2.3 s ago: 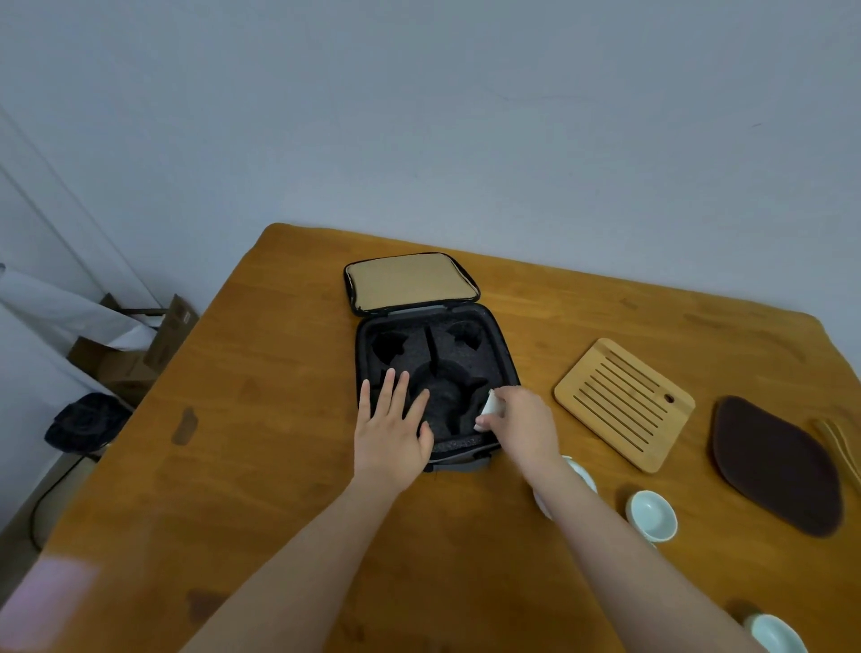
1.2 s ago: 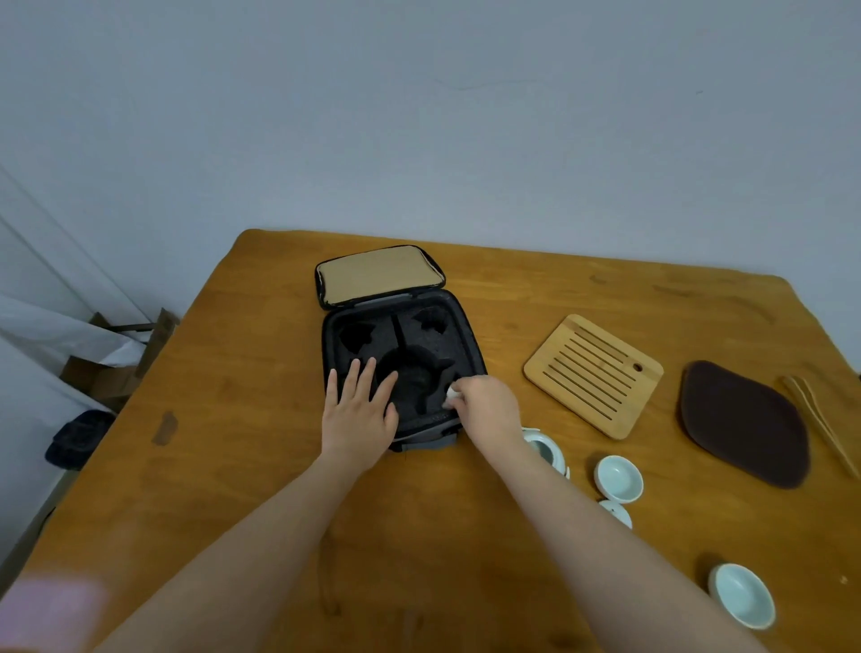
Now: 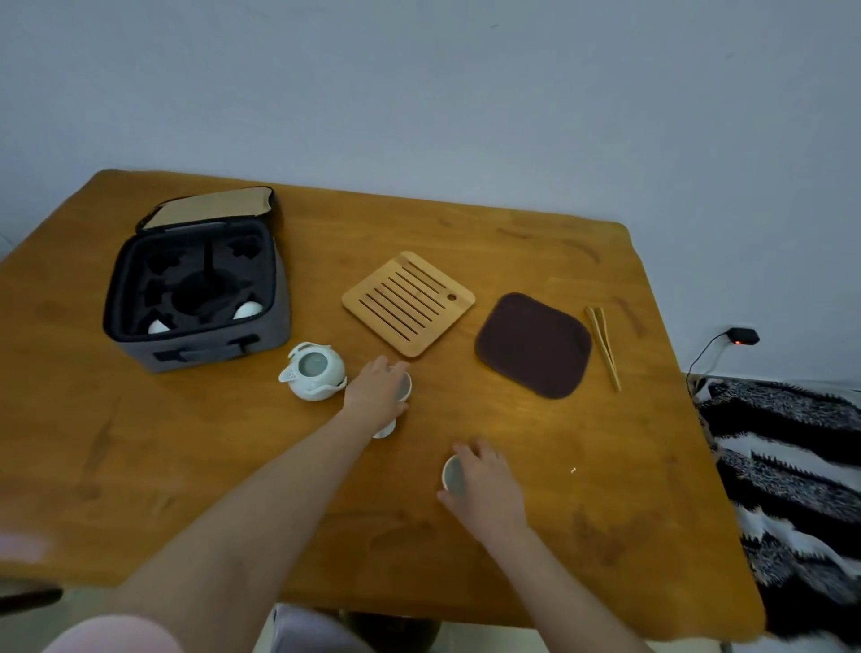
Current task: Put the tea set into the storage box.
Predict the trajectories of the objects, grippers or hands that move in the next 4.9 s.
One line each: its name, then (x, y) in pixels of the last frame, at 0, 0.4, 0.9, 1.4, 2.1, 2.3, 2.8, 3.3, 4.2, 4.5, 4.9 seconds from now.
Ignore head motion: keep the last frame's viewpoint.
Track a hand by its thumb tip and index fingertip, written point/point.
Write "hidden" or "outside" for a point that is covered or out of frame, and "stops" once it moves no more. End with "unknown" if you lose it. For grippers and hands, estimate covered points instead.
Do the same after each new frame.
small white teacup: (400, 386) (395, 377) (229, 319) (148, 248) (161, 255) (161, 250) (165, 262) stops
small white teacup: (456, 474) (447, 451) (305, 361) (224, 314) (215, 310) (225, 285) (247, 240) (229, 242) (242, 252) stops
left hand: (406, 402)/(405, 363) (407, 391)/(400, 347) (253, 333)/(230, 291) (139, 265)/(148, 223) (152, 273)/(150, 238) (158, 274)/(156, 241) (163, 276)/(164, 258) (164, 281)/(163, 264) (163, 281)/(165, 264) (184, 291)/(190, 259) (276, 356)/(287, 322)
right hand: (438, 487)/(453, 438) (429, 458)/(447, 420) (288, 377)/(316, 332) (208, 337)/(241, 294) (196, 326)/(231, 285) (207, 301)/(239, 262) (257, 260)/(248, 212) (263, 255)/(223, 222) (248, 271)/(243, 243) (239, 284)/(232, 238) (317, 321)/(318, 278)

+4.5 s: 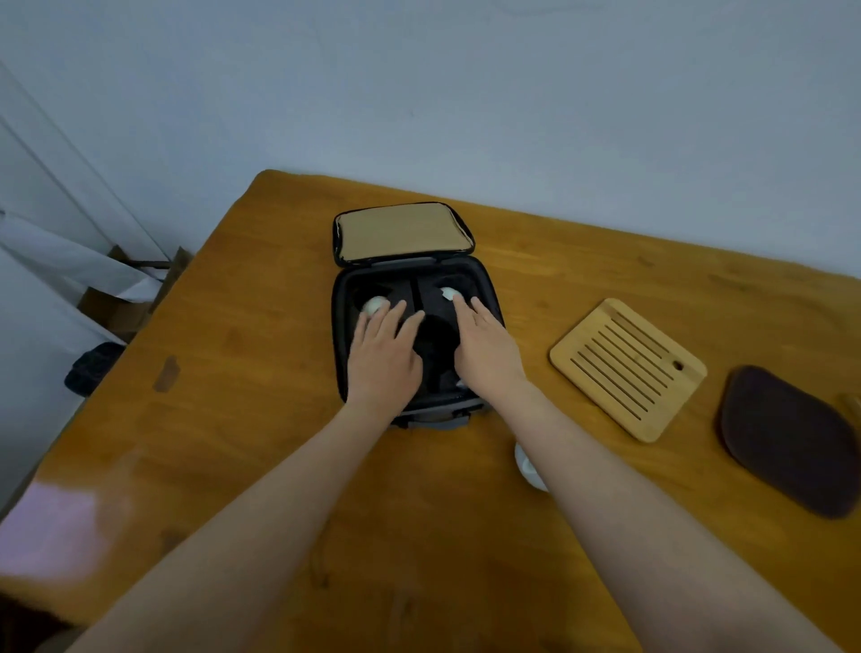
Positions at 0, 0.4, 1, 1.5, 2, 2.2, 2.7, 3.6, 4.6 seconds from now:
white teapot: (530, 466) (530, 466) (560, 458) (559, 460) (558, 459) (555, 460) (544, 458) (538, 453) (431, 341)
white teapot lid with cord: (626, 529) (626, 529) (634, 535) (639, 539) (627, 487) (594, 460) (550, 453) (549, 449) (433, 331)
left hand: (410, 348)/(416, 309) (529, 445)/(539, 404) (561, 470)/(561, 431) (562, 492)/(563, 453) (552, 494)/(543, 436) (544, 479)/(531, 427) (521, 461)/(522, 454) (550, 477)/(534, 434) (404, 323)/(418, 332)
right hand: (465, 341)/(462, 287) (568, 402)/(572, 350) (619, 517)/(622, 508) (640, 522)/(650, 539) (638, 482)/(631, 469) (605, 449)/(607, 445) (574, 441)/(563, 431) (535, 489)/(556, 414) (433, 377)/(427, 307)

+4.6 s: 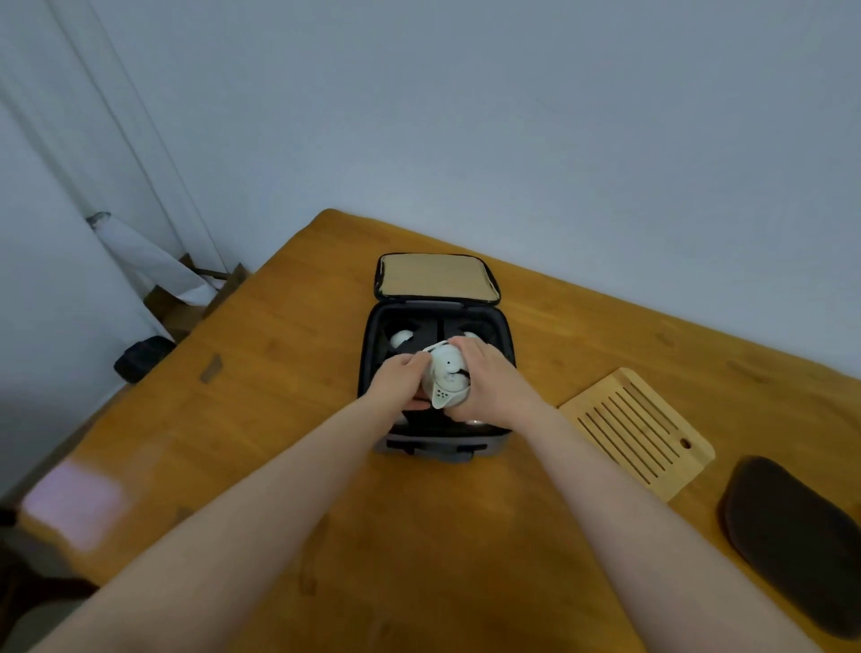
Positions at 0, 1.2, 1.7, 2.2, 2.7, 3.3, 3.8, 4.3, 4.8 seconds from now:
white teapot: (447, 376) (429, 392) (430, 398) (438, 390) (456, 389) (441, 391) stops
white teapot lid with cord: (449, 366) (427, 383) (432, 381) (437, 379) (440, 381) stops
slotted bamboo tea tray: (638, 434) (638, 434) (638, 434) (638, 434) (638, 434) (639, 437) (624, 436) (638, 464) (599, 409)
left hand: (424, 355)/(436, 365) (401, 378)/(397, 392) (431, 402)/(420, 392) (428, 396)/(427, 397) (458, 405)/(461, 384) (615, 463)/(617, 420) (596, 438)/(571, 396) (595, 463)/(584, 446) (553, 427)/(542, 413)
right hand: (443, 408)/(448, 344) (440, 414)/(424, 364) (439, 399)/(418, 367) (448, 401)/(454, 390) (483, 421)/(483, 397) (663, 490)/(664, 455) (642, 510)/(663, 476) (671, 514)/(711, 497) (643, 467)/(683, 439)

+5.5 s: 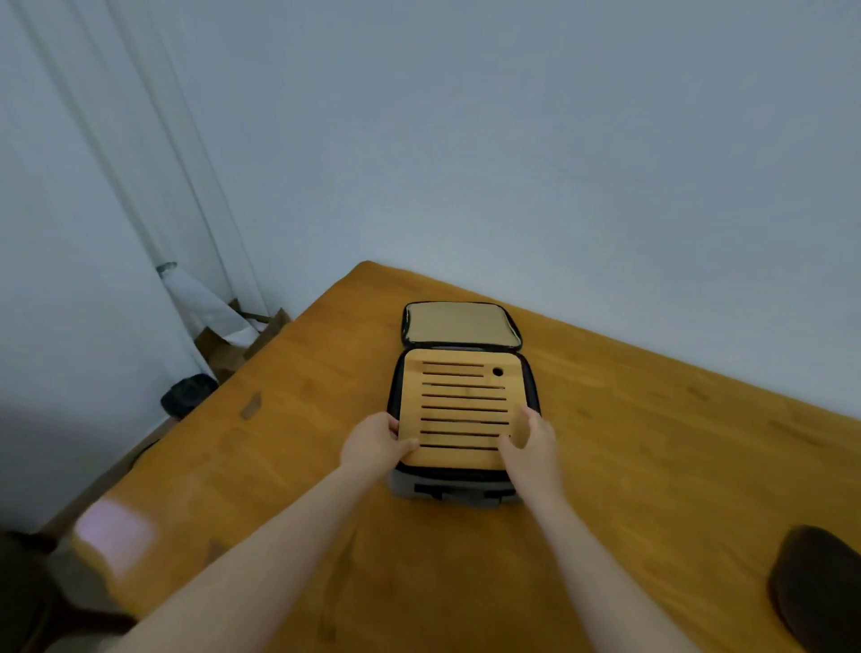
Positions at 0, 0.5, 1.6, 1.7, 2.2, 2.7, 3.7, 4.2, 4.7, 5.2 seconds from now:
slotted bamboo tea tray: (463, 409) (461, 414) (474, 426) stops
dark brown tea cloth: (819, 592) (819, 592) (819, 592) (819, 592) (819, 592) (819, 592) (825, 608) (773, 608) (623, 613) (499, 516)
bamboo tea tongs: outside outside outside outside outside outside outside outside outside (706, 627)
left hand: (417, 437)/(401, 428) (419, 434)/(397, 436) outside/(697, 635) outside/(718, 643) outside outside outside outside (672, 647)/(676, 643) (536, 531)/(537, 520)
right hand: (502, 432)/(523, 400) (503, 446)/(519, 414) (732, 639)/(697, 582) outside/(724, 598) outside outside outside outside outside/(738, 630) (660, 608)/(650, 557)

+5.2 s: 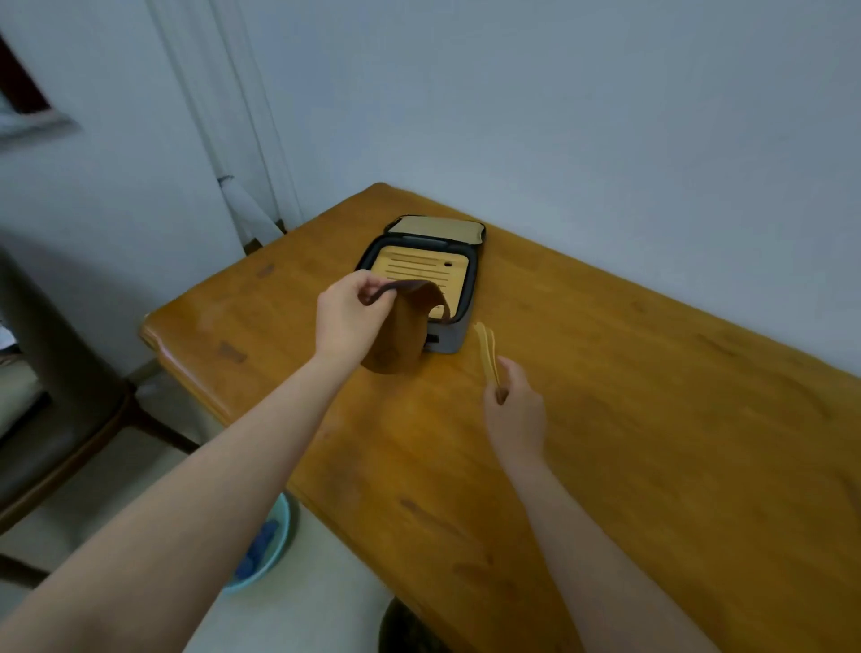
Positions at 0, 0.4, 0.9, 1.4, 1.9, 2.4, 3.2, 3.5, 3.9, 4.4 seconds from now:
dark brown tea cloth: (402, 323) (395, 221) (426, 187) (412, 265) (409, 270) (405, 276) stops
bamboo tea tongs: (488, 358) (444, 277) (439, 249) (438, 248) (424, 236) stops
left hand: (391, 288)/(394, 284) (382, 180)/(385, 177) (418, 153)/(422, 151) (381, 266)/(392, 266) (376, 279)/(390, 263) (363, 272)/(382, 264) (390, 281)/(401, 256) (384, 284)/(406, 257) (406, 273)/(415, 258) (401, 231)/(395, 226)
right hand: (493, 383)/(499, 356) (455, 305)/(466, 289) (458, 287)/(454, 297) (458, 290)/(456, 296) (444, 276)/(447, 286) (437, 288)/(427, 301) (402, 289)/(413, 278) (409, 268)/(414, 258) (392, 274)/(418, 262) (393, 279)/(419, 261)

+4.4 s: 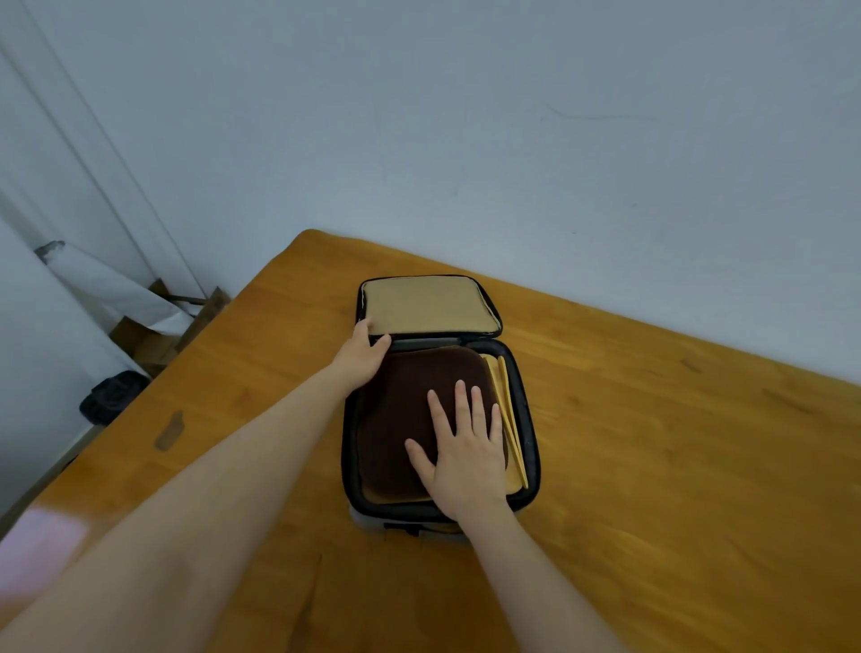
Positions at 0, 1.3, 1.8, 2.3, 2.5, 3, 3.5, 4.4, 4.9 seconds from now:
left hand: (388, 333)/(370, 319) (356, 342)/(365, 353) (323, 364)/(351, 347) (370, 349)/(394, 343) (369, 336)/(384, 344) (358, 335)/(365, 338) (300, 375)/(320, 368) (290, 475)/(338, 460) (332, 495)/(333, 502)
right hand: (411, 435)/(435, 386) (519, 460)/(510, 439) (550, 463)/(596, 426) (396, 436)/(409, 388) (392, 435)/(408, 387) (394, 434)/(409, 386) (395, 432)/(413, 384) (393, 431)/(413, 383) (385, 444)/(404, 397)

